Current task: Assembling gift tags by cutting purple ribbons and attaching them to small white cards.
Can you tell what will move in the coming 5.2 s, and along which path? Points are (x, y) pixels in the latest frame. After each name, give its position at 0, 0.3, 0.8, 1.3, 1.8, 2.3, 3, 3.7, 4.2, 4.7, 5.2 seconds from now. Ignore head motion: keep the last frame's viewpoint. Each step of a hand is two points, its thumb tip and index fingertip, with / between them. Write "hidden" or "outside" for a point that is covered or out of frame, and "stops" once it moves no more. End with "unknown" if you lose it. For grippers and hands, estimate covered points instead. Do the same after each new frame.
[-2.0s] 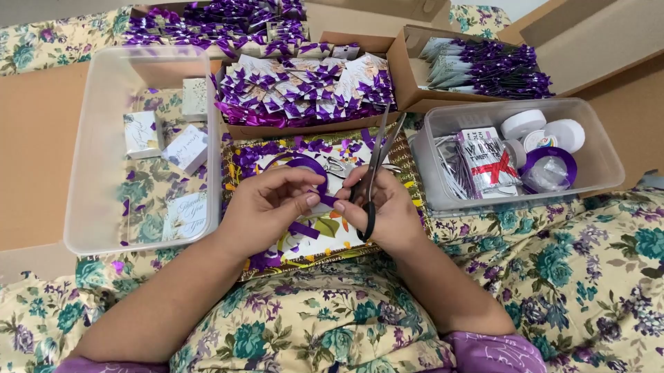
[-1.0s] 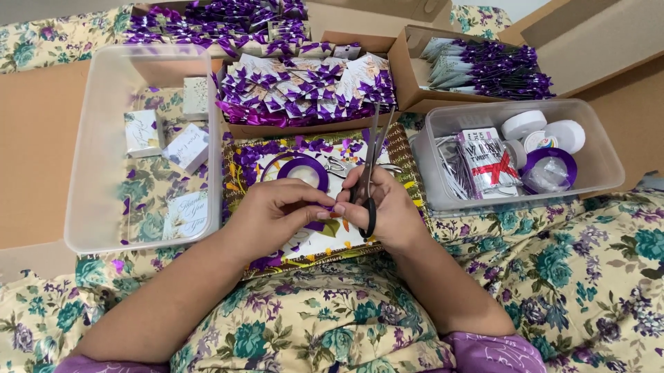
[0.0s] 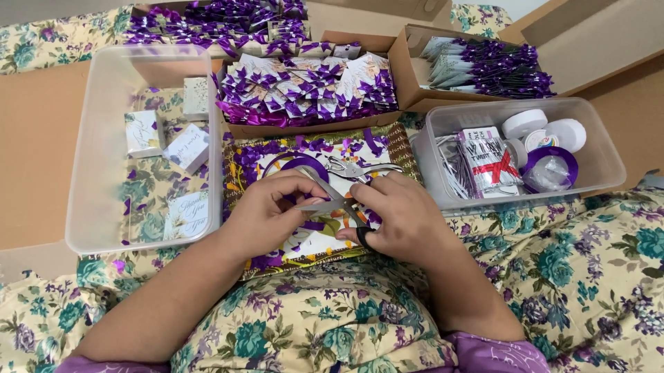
black-handled scissors: (343, 205) (344, 208) (343, 207) (341, 204) (359, 187) (347, 221) (335, 225) stops
small purple ribbon piece: (314, 201) (313, 201) (311, 199) (314, 197) (330, 195) (330, 207) (340, 212) (335, 214) (330, 203) (326, 198) (325, 200)
left hand: (318, 202)/(321, 198) (317, 203)/(318, 202) (317, 204)/(317, 204) (318, 209)/(318, 204) (319, 206)/(323, 183) (327, 219)/(322, 213) (327, 222)/(330, 217) (323, 219)/(323, 211) (323, 214)/(324, 203) (321, 214)/(320, 203) (317, 215)/(319, 204)
right hand: (337, 231)/(350, 193) (338, 233)/(349, 198) (341, 226)/(355, 199) (349, 226)/(357, 199) (364, 225)/(376, 190) (366, 234)/(365, 226) (353, 201)/(342, 198) (347, 227)/(344, 216) (331, 208)/(335, 202) (331, 213)/(337, 200) (334, 208)/(335, 198)

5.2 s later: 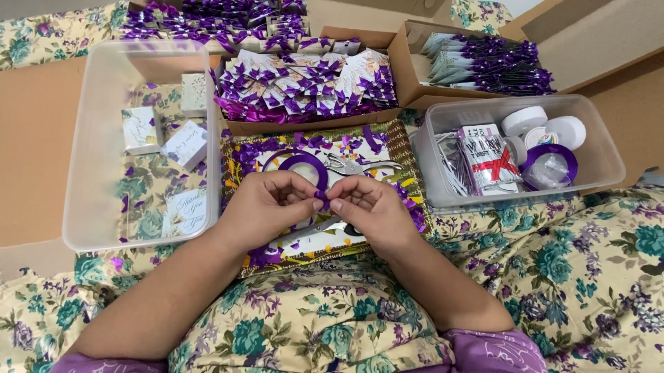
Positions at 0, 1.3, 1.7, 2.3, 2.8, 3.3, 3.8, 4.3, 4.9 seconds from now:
silver twist tie: hidden hidden hidden hidden hidden (453, 149) (466, 161) (476, 152) (474, 150)
right hand: (332, 205)/(332, 195) (328, 205)/(330, 191) (330, 206)/(331, 196) (451, 146)/(449, 132) (463, 181)/(430, 134) (461, 167)/(454, 142) (486, 163)/(484, 157) (499, 165)/(500, 159) (493, 162)/(489, 148)

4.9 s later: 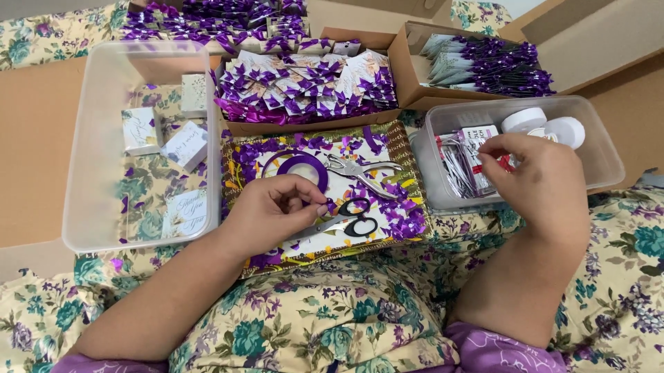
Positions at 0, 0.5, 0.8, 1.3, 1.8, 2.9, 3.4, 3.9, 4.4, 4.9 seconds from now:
silver twist tie: (474, 151) (473, 152) (465, 144) (330, 216) (330, 217) (333, 216) (335, 222) (333, 224) (329, 223) (325, 219)
right hand: (493, 164)/(489, 150) (491, 164)/(491, 154) (477, 149)/(478, 137) (331, 213)/(326, 186) (332, 221)/(326, 189) (339, 207)/(337, 200) (335, 210)/(331, 188) (338, 211)/(334, 204) (338, 208)/(327, 209) (331, 222)/(329, 198)

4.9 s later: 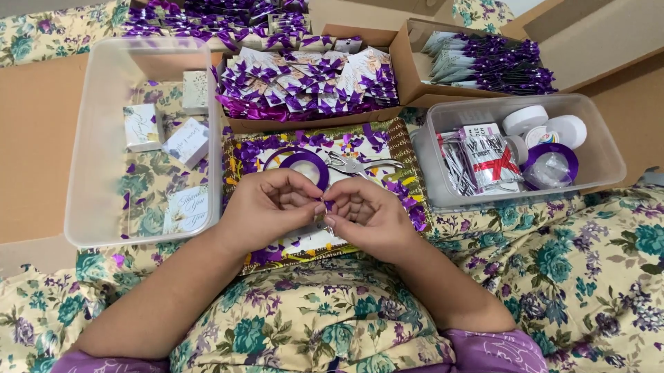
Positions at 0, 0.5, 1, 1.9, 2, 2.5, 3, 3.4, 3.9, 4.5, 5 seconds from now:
small purple ribbon piece: (326, 204) (322, 199) (317, 197) (316, 186) (320, 184) (324, 192) (326, 196) (325, 197) (317, 193) (322, 194) (324, 196)
silver twist tie: (326, 216) (320, 212) (315, 213) (320, 203) (326, 200) (328, 203) (330, 203) (323, 208) (325, 200) (327, 202) (324, 207)
left hand: (315, 212)/(316, 196) (313, 208)/(312, 193) (313, 204)/(311, 175) (308, 194)/(312, 167) (298, 184)/(310, 162) (314, 197)/(318, 189) (319, 204)/(325, 194) (316, 203)/(318, 196) (305, 188)/(322, 185) (315, 208)/(316, 195) (315, 203)/(315, 198)
right hand: (331, 219)/(329, 195) (330, 219)/(325, 218) (319, 224)/(320, 239) (323, 218)/(324, 236) (330, 214)/(332, 231) (329, 212)/(333, 219) (339, 192)/(329, 194) (328, 209)/(325, 217) (331, 210)/(328, 222) (332, 210)/(330, 222) (330, 211)/(327, 212)

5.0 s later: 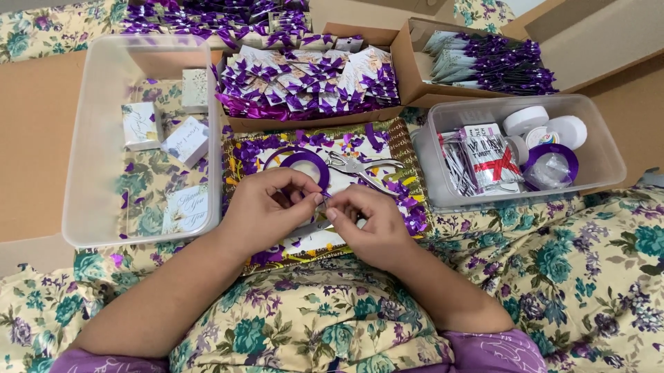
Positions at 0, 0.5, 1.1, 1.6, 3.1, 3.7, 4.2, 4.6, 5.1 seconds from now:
small purple ribbon piece: (325, 195) (327, 198) (328, 198) (331, 194) (331, 200) (334, 205) (333, 203) stops
silver twist tie: (325, 205) (329, 206) (334, 210) (345, 213) (338, 226) (338, 226) (337, 221) stops
left hand: (315, 202)/(315, 196) (311, 201)/(320, 206) (317, 208)/(323, 208) (318, 208)/(322, 190) (323, 208)/(324, 207) (325, 209)/(325, 208) (324, 206)/(332, 205) (320, 207)/(324, 205) (320, 208)/(322, 207)
right hand: (330, 209)/(327, 211) (335, 201)/(332, 200) (335, 201)/(334, 203) (345, 191)/(343, 193) (337, 201)/(335, 198) (342, 202)/(339, 204) (342, 201)/(338, 203) (341, 199)/(338, 201) (335, 201)/(332, 202)

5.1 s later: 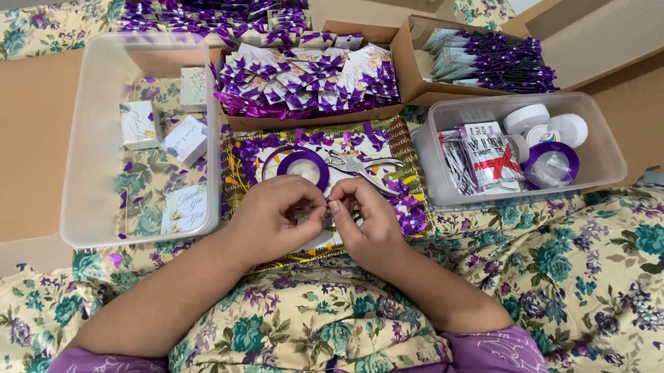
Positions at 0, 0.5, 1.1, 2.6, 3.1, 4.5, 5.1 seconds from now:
small purple ribbon piece: (329, 201) (326, 199) (328, 198) (329, 193) (340, 214) (325, 199) (327, 197)
silver twist tie: (333, 221) (334, 224) (332, 208) (328, 207) (335, 211) (321, 208) (328, 203)
left hand: (319, 208)/(321, 208) (325, 209)/(327, 190) (321, 209)/(325, 195) (316, 197)/(321, 196) (324, 214)/(331, 210) (316, 203)/(319, 200) (317, 204)/(320, 200)
right hand: (333, 201)/(330, 203) (340, 191)/(347, 192) (335, 199)/(336, 200) (331, 198)/(329, 197) (338, 193)/(324, 182) (322, 208)/(320, 215) (332, 200)/(329, 201)

